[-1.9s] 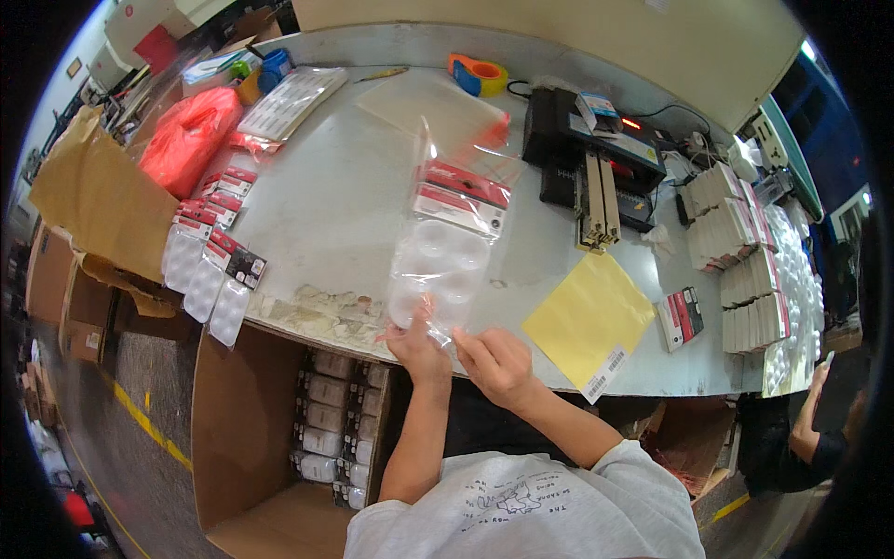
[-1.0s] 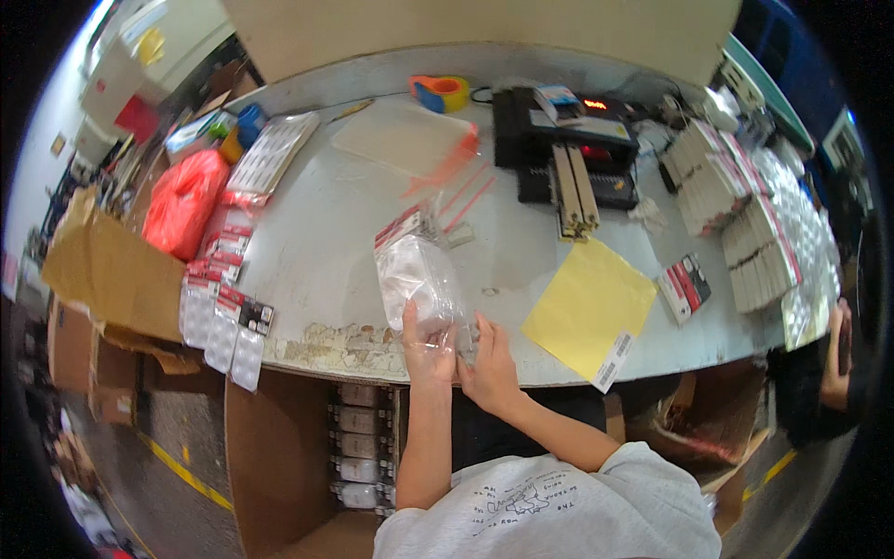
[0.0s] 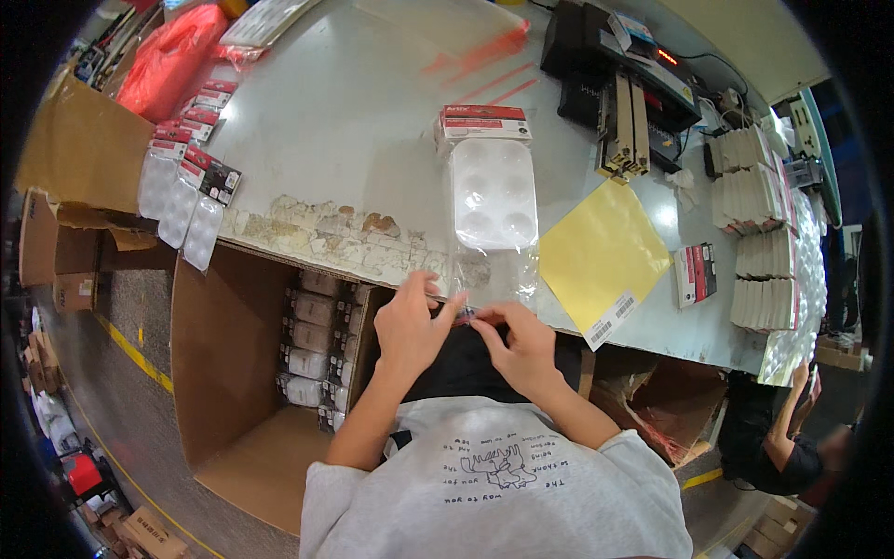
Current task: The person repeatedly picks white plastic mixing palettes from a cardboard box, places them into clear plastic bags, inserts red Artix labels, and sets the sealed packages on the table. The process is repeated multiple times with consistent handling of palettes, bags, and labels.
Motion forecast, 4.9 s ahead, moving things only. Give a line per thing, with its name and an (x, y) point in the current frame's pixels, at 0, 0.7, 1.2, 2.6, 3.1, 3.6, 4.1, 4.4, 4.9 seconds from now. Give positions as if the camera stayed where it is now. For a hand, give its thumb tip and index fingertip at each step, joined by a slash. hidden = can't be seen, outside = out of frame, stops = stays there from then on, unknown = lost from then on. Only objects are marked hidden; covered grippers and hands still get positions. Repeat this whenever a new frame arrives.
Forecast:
clear bag of packaged palettes: (490, 184) (488, 192) (477, 201) (452, 338) (398, 183) (421, 168) stops
yellow label backing sheet: (603, 259) (603, 259) (603, 259) (603, 259) (603, 259) (558, 271) (550, 278) (556, 268) (587, 240)
white barcode sticker: (623, 306) (623, 306) (623, 306) (623, 306) (623, 306) (623, 306) (580, 341) (581, 332) (642, 329)
left hand: (462, 296)/(434, 283) (435, 307)/(429, 314) (439, 323)/(451, 322) (410, 356)/(401, 324) (475, 171)/(469, 151) (522, 345)/(522, 337) (538, 374)/(541, 343) (543, 363)/(545, 343) (554, 277)/(546, 291)
right hand: (478, 324)/(488, 311) (497, 360)/(507, 336) (554, 334)/(544, 328) (504, 329)/(512, 310) (456, 300)/(440, 274) (588, 329)/(605, 297) (573, 335)/(579, 315) (576, 326)/(583, 316) (638, 330)/(646, 328)

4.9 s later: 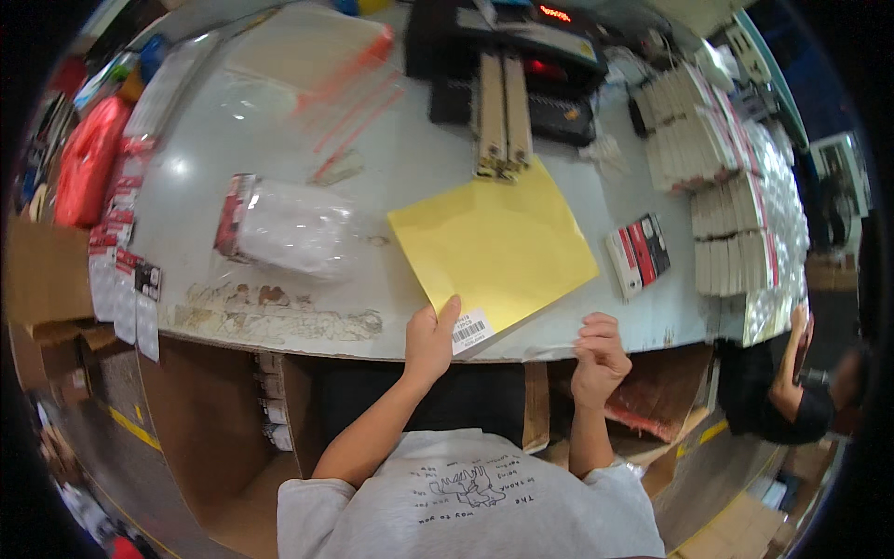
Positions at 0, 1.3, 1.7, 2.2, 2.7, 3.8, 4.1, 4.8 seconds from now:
clear bag of packaged palettes: (286, 226) (280, 212) (169, 318) (298, 476) (337, 464) (304, 465) (309, 463) (308, 457)
yellow label backing sheet: (494, 252) (488, 228) stops
white barcode sticker: (566, 345) (293, 216) hidden hidden hidden hidden hidden hidden
left hand: (462, 302)/(462, 315) (313, 258)/(262, 225) (211, 356)/(190, 341) (291, 458)/(299, 482) (319, 467)/(324, 479) (306, 453)/(287, 466) (310, 452)/(299, 473) (312, 453)/(302, 472)
right hand: (565, 344)/(574, 342) (319, 170)/(330, 172) (242, 354)/(217, 310) (216, 294)/(195, 269) unknown

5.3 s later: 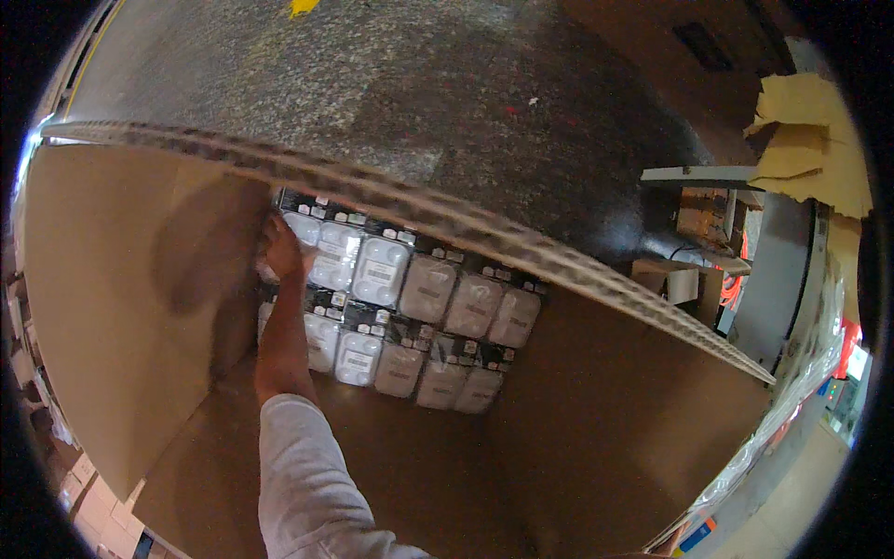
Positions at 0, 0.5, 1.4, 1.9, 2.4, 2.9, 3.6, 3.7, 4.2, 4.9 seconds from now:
packaged palette with black-backed header: hidden hidden (777, 480) (800, 417) hidden hidden hidden hidden hidden hidden
left hand: (313, 251)/(272, 217) (315, 251)/(281, 223) (710, 452)/(750, 426) (752, 354)/(773, 351) outside outside outside/(286, 557) outside/(286, 558) outside outside
right hand: (645, 552)/(681, 528) (649, 554)/(685, 529) (594, 555)/(645, 543) outside (244, 547)/(232, 528) (301, 552)/(296, 542) outside/(294, 548) (285, 538)/(294, 528) (315, 480)/(303, 477) (301, 481)/(291, 479)

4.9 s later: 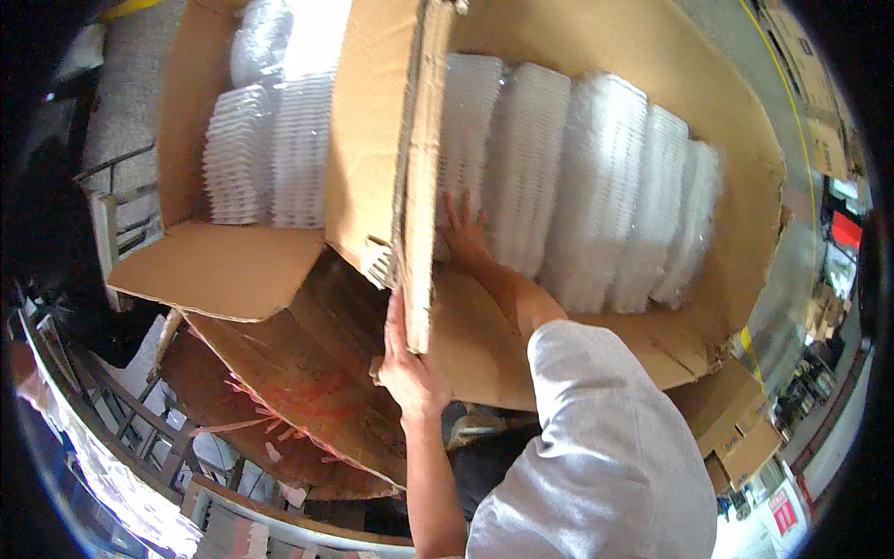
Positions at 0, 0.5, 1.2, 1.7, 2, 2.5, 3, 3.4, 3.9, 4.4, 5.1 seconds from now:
large cardboard box of white palettes: (580, 203) (574, 204) (581, 203) (607, 248) (607, 248) hidden hidden hidden hidden hidden hidden
stack of bagged white palettes: (465, 161) (466, 154) (477, 146) (596, 265) (323, 554) outside outside outside outside outside outside
smaller stack of bagged white palettes: hidden hidden hidden hidden hidden hidden hidden hidden outside outside (454, 556)
left hand: (426, 322)/(392, 294) (428, 329)/(397, 297) (432, 319)/(398, 291) (461, 369)/(398, 310) outside outside/(486, 540) (519, 536)/(487, 513) (519, 543)/(484, 523) outside/(494, 545) outside/(504, 542) outside/(491, 544)
right hand: (440, 234)/(435, 211) (443, 243)/(436, 202) (440, 229)/(436, 207) (618, 295)/(589, 189) (443, 542)/(302, 429) outside outside (470, 556)/outside outside outside outside/(424, 556)

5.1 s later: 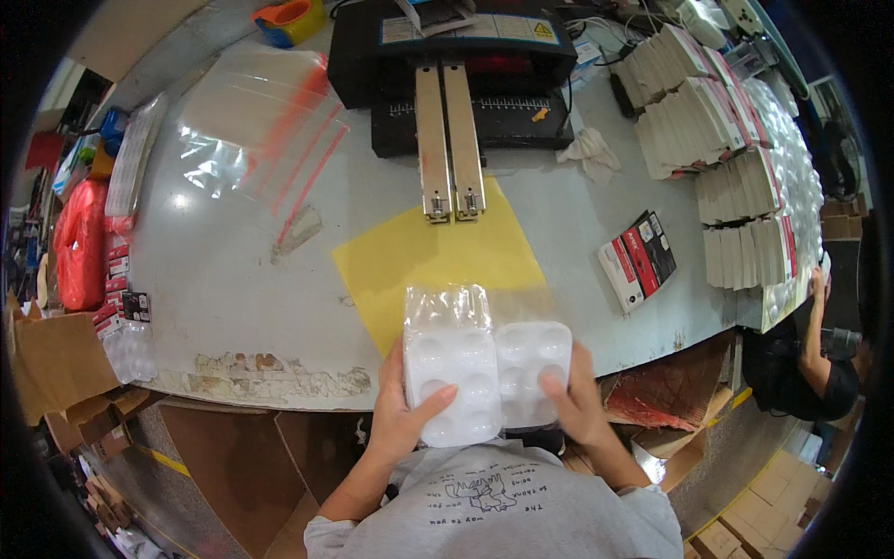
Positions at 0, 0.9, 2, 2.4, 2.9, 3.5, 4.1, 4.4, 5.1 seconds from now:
stack of bagged white palettes: (453, 380) (434, 359) (444, 387) stops
red Artix header card: (637, 261) (637, 261) (637, 261) (629, 255) (505, 291) (474, 288) (447, 275) (432, 212) (434, 211)
white palette in clear sleeve: hidden hidden (456, 372) (456, 372) (472, 389) (457, 368) (450, 377) (451, 306) (453, 304)
left hand: (452, 391)/(414, 338) (485, 401)/(394, 326) (412, 323)/(392, 313) (399, 323)/(388, 320) (450, 332)/(464, 325) (424, 321)/(424, 323) (400, 294)/(409, 316) (401, 236)/(408, 259) (396, 236)/(403, 257)
right hand: (546, 374)/(563, 328) (423, 365)/(426, 352) (646, 225)/(648, 218) (607, 267)/(654, 236) (515, 307)/(517, 269) (498, 284)/(500, 260) (511, 297)/(511, 313) (496, 230)/(492, 241) (518, 227)/(519, 228)

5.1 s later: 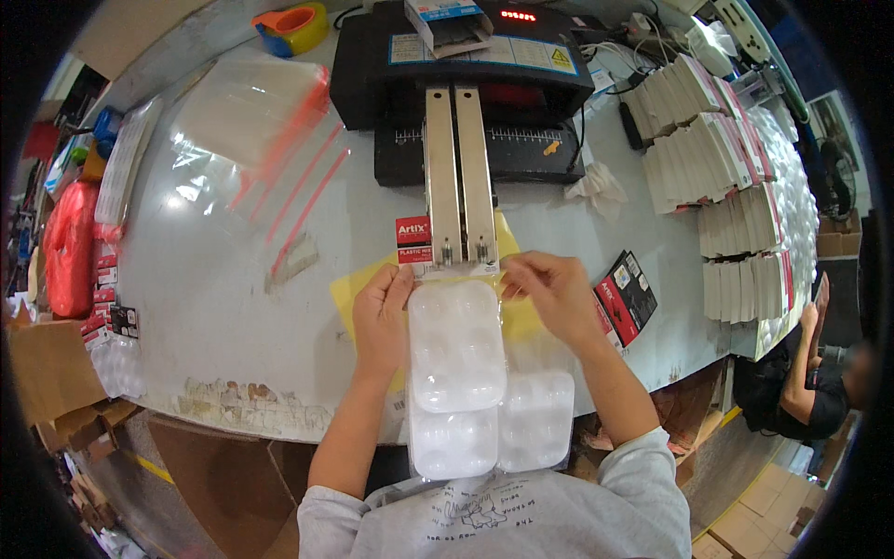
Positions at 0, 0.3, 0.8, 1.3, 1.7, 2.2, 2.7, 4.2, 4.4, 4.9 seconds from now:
red Artix header card: (439, 246) (294, 272) (275, 275) stops
white palette in clear sleeve: (455, 344) (317, 341) (298, 345) stops
red Artix header card: (622, 299) (622, 299) (608, 294) (472, 356) (472, 362) (472, 363) (452, 347) (442, 336) (445, 332) (441, 248)
white palette in clear sleeve: hidden (452, 411) (453, 419) (460, 432) (465, 434) (464, 434) (446, 429) (446, 424) (448, 425) (456, 347)
left hand: (397, 272)/(404, 293) (337, 330)/(317, 322) (422, 373)/(405, 371) (438, 386)/(443, 387) (443, 384)/(444, 381) (433, 386)/(433, 379) (393, 375)/(400, 372) (382, 358)/(396, 362) (385, 356)/(400, 365) (408, 272)/(415, 298)
right hand: (524, 265)/(524, 264) (594, 296)/(634, 264) (593, 322)/(603, 261) (455, 366)/(464, 323) (453, 369)/(502, 355) (451, 367)/(492, 345) (488, 330)/(509, 324) (511, 371)/(507, 382) (514, 376)/(508, 387) (505, 273)/(494, 291)

